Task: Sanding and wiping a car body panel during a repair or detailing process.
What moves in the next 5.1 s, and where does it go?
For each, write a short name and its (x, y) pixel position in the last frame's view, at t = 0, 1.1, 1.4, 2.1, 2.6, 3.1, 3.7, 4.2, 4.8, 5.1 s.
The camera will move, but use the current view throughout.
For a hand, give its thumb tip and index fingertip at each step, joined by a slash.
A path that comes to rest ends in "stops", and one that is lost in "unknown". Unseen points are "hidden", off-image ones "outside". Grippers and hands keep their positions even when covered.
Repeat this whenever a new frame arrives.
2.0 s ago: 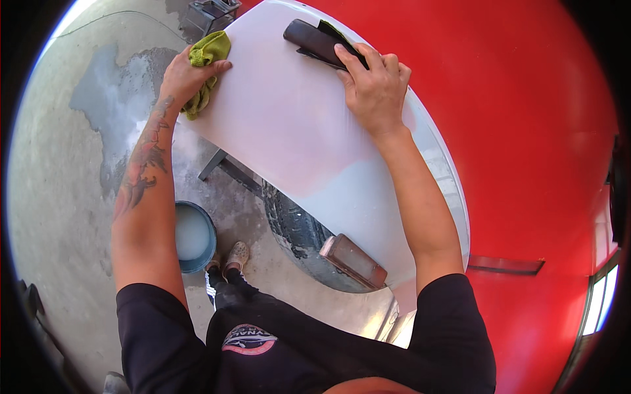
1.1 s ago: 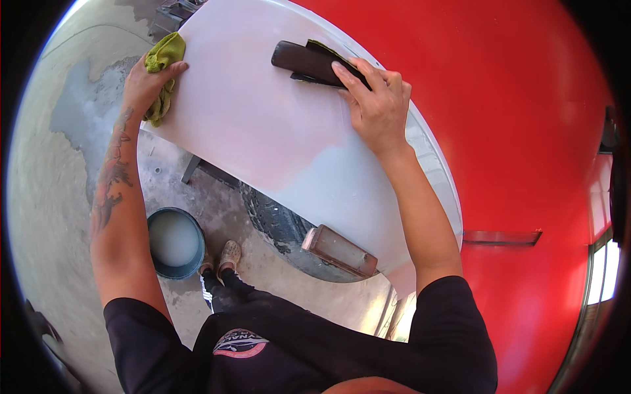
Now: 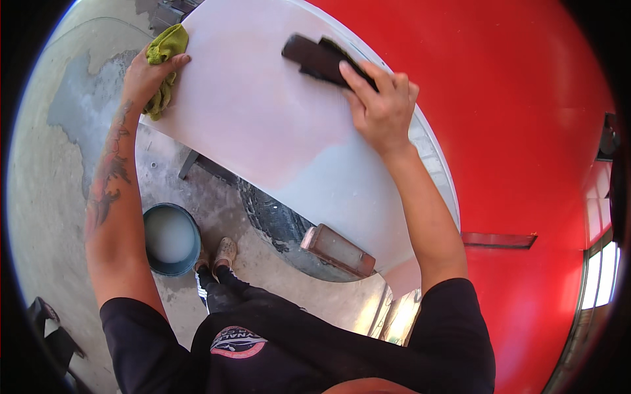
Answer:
green cloth: (166, 56) (168, 59) (166, 57) (296, 61) (341, 165) (216, 31) (341, 69) (184, 41) (180, 68) (188, 58)
dark sanding block wrapped in sandpaper: (324, 61) (300, 128) (289, 72) (479, 166) (472, 163) (472, 159) (469, 161) (476, 158) (348, 68) (349, 92)
left hand: (185, 55)/(167, 45) (188, 57)/(168, 49) (185, 55)/(168, 47) (314, 79)/(333, 40) (348, 196)/(373, 167) (251, 13)/outside (350, 88)/(369, 70) (184, 35)/(179, 13) (187, 66)/(175, 47) (192, 60)/(180, 38)
right hand: (352, 87)/(342, 67) (331, 137)/(318, 122) (324, 100)/(311, 80) (471, 178)/(477, 171) (463, 175)/(473, 170) (462, 172)/(471, 166) (461, 175)/(469, 168) (465, 173)/(476, 168) (364, 94)/(362, 66) (367, 118)/(363, 92)

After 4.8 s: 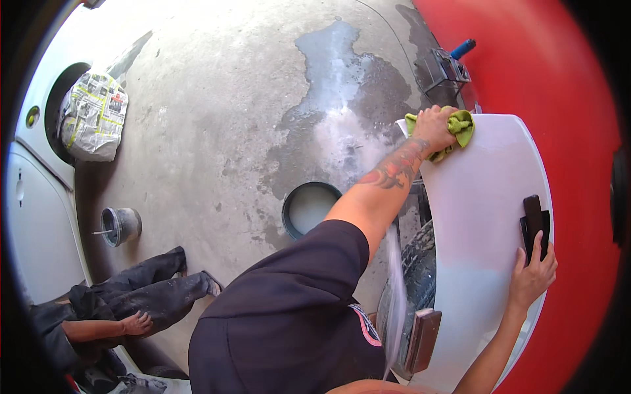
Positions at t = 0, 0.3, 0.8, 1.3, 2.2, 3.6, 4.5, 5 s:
green cloth: (451, 130) (460, 129) (443, 121) (447, 123) hidden (439, 115) stops
dark sanding block wrapped in sandpaper: (534, 227) (525, 243) (509, 224) (490, 240) (500, 247) (535, 225) (514, 216) (493, 236)
left hand: (456, 135)/(456, 113) (461, 134)/(463, 111) (445, 123)/(448, 103) (447, 123)/(450, 103) unknown
right hand: (529, 251)/(542, 232) (520, 268)/(532, 249) (511, 255)/(515, 234) (495, 268)/(497, 247) (496, 274)/(510, 257) (530, 258)/(544, 241) (514, 247)/(518, 229) (500, 264)/(501, 246)

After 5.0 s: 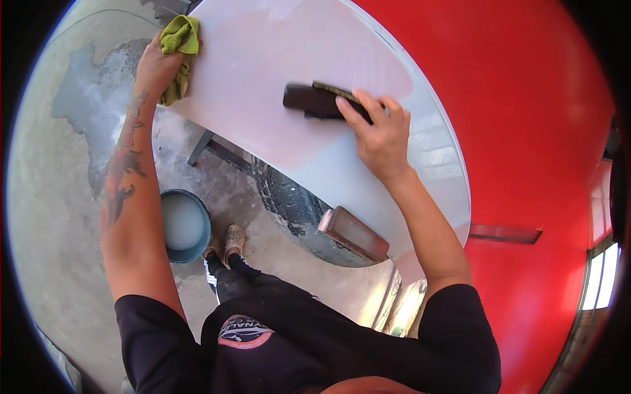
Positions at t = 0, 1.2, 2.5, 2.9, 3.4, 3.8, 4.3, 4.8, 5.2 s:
green cloth: (180, 47) (183, 46) (175, 51) (171, 52) (176, 49) (178, 50) (182, 48) (169, 51) (166, 52)
dark sanding block wrapped in sandpaper: (323, 102) (311, 19) (345, 64) (345, 47) (325, 87) (311, 71) (317, 130) (324, 111) (342, 126)
left hand: (183, 44)/(174, 28) (186, 46)/(179, 28) (182, 44)/(173, 28) (176, 46)/(169, 29) (179, 47)/(171, 32) (180, 48)/(173, 30) (182, 47)/(175, 30) (174, 48)/(165, 35) (174, 49)/(157, 33)
right hand: (359, 119)/(342, 104) (346, 51)/(333, 29) (377, 89)/(365, 68) (379, 78)/(368, 57) (357, 109)/(344, 95) (345, 92)/(330, 75) (347, 139)/(331, 126) (361, 126)/(344, 112) (363, 153)/(360, 131)

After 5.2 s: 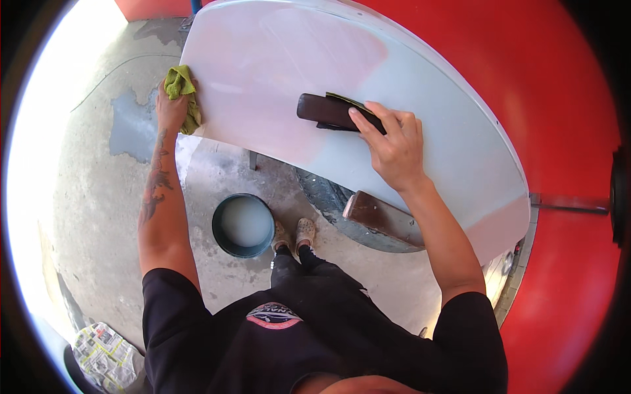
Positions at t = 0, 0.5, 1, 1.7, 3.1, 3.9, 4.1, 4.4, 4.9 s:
green cloth: (182, 93) (237, 34) (405, 142) (234, 34) (413, 205) stops
dark sanding block wrapped in sandpaper: (337, 112) (541, 120) (532, 110) (528, 108) (516, 104) (511, 100) (510, 98) (509, 96) (503, 91)
left hand: (188, 88)/(170, 80) (268, 22)/(219, 18) (396, 170)/(430, 157) (247, 34)/(229, 13) (414, 194)/(390, 145) (202, 11)/(173, 36) (210, 8)/(177, 31) (268, 4)/(215, 19) (353, 33)/(284, 22)
right hand: (370, 133)/(354, 113) (531, 132)/(538, 126) (522, 123)/(530, 117) (519, 120)/(530, 113) (509, 110)/(524, 102) (510, 120)/(521, 108) (508, 118)/(522, 105) (508, 116)/(522, 104) (499, 114)/(515, 99)

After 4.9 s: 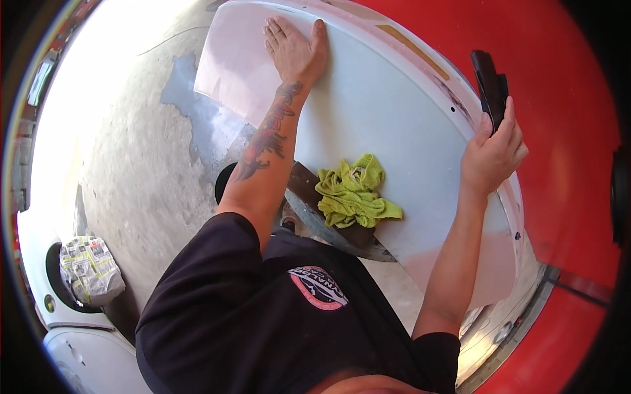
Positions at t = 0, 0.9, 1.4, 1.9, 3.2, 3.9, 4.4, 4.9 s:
green cloth: (355, 193) (355, 193) (355, 193) (355, 193) (355, 193) (362, 187) (228, 190) (206, 206)
dark sanding block wrapped in sandpaper: (490, 89) (492, 90) (495, 90) (494, 89) (491, 87) (487, 80) (508, 89) (245, 207)
left hand: (322, 24)/(273, 17) (274, 58)/(242, 63) (281, 71)/(247, 74) (330, 100)/(285, 91) (388, 79)/(335, 48) (356, 200)/(379, 171) (233, 200)/(212, 164) (203, 198)/(213, 198)
right hand: (486, 117)/(506, 99) (490, 117)/(508, 102) (493, 118)/(511, 100) (492, 116)/(511, 101) (488, 113)/(508, 97) (484, 104)/(505, 90) (501, 109)/(520, 99) (250, 211)/(254, 206)

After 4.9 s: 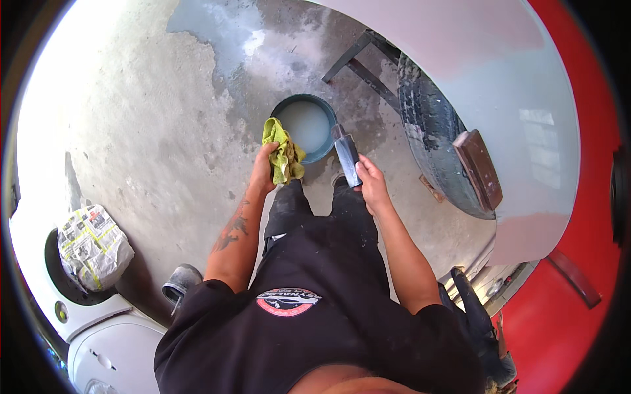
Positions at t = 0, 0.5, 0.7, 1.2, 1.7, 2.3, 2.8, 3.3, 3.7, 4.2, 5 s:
green cloth: (283, 153) (305, 123) (299, 121) (283, 117) (301, 102) (370, 82) (399, 103) (355, 64) (357, 78) (394, 96) (512, 21)
dark sanding block wrapped in sandpaper: (347, 156) (317, 126) (314, 127) (306, 128) (325, 80) (409, 60) (407, 46) outside (400, 6) (411, 18) (563, 146)
left hand: (277, 142)/(288, 141) (305, 119)/(301, 127) (307, 137)/(304, 139) (287, 111)/(280, 112) (314, 88)/(303, 71) (381, 58)/(378, 29) (405, 71)/(418, 33) outside outside/(380, 11) (425, 55)/(403, 22) (514, 46)/(521, 30)
right hand: (358, 162)/(355, 154) (312, 127)/(313, 126) (307, 140)/(308, 138) (317, 129)/(311, 129) (331, 91)/(328, 80) (415, 81)/(406, 65) (445, 66)/(416, 58) (430, 61)/(439, 23) (424, 67)/(443, 37) (424, 73)/(429, 54) (553, 159)/(557, 148)

